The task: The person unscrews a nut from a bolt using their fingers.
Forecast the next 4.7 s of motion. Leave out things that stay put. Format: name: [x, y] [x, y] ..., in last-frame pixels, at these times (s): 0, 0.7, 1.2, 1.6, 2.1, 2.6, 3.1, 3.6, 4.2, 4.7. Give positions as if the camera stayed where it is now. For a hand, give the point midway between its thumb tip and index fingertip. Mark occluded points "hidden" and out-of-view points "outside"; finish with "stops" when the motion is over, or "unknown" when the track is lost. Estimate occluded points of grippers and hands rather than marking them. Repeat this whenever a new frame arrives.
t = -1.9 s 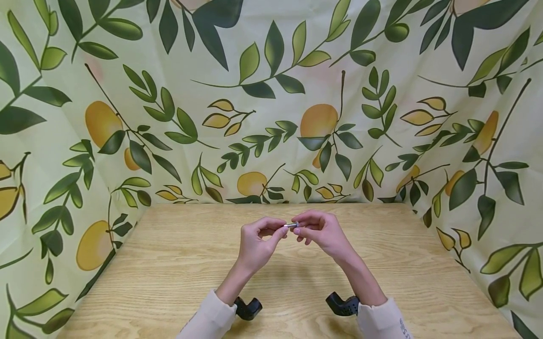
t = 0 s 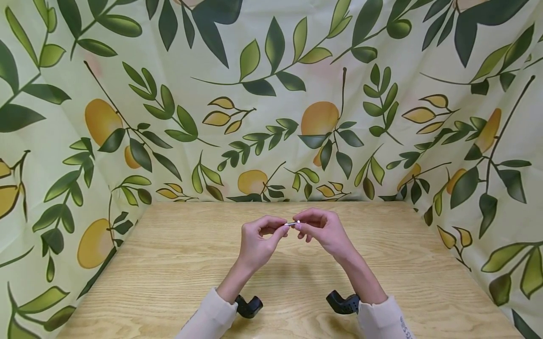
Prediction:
silver metal bolt: [289, 224] [289, 224] [290, 224] [289, 223] [288, 223] [287, 237] [277, 239] [273, 242] stops
small silver nut: [299, 222] [298, 222] [301, 221] [304, 220] [306, 218] [307, 216] [309, 217] [310, 215] [303, 220] hidden
left hand: [291, 227] [291, 228] [290, 226] [289, 226] [289, 226] [288, 239] [279, 240] [273, 246] stops
right hand: [297, 225] [297, 223] [300, 225] [304, 221] [307, 219] [308, 218] [311, 219] [312, 216] [306, 225] [308, 246]

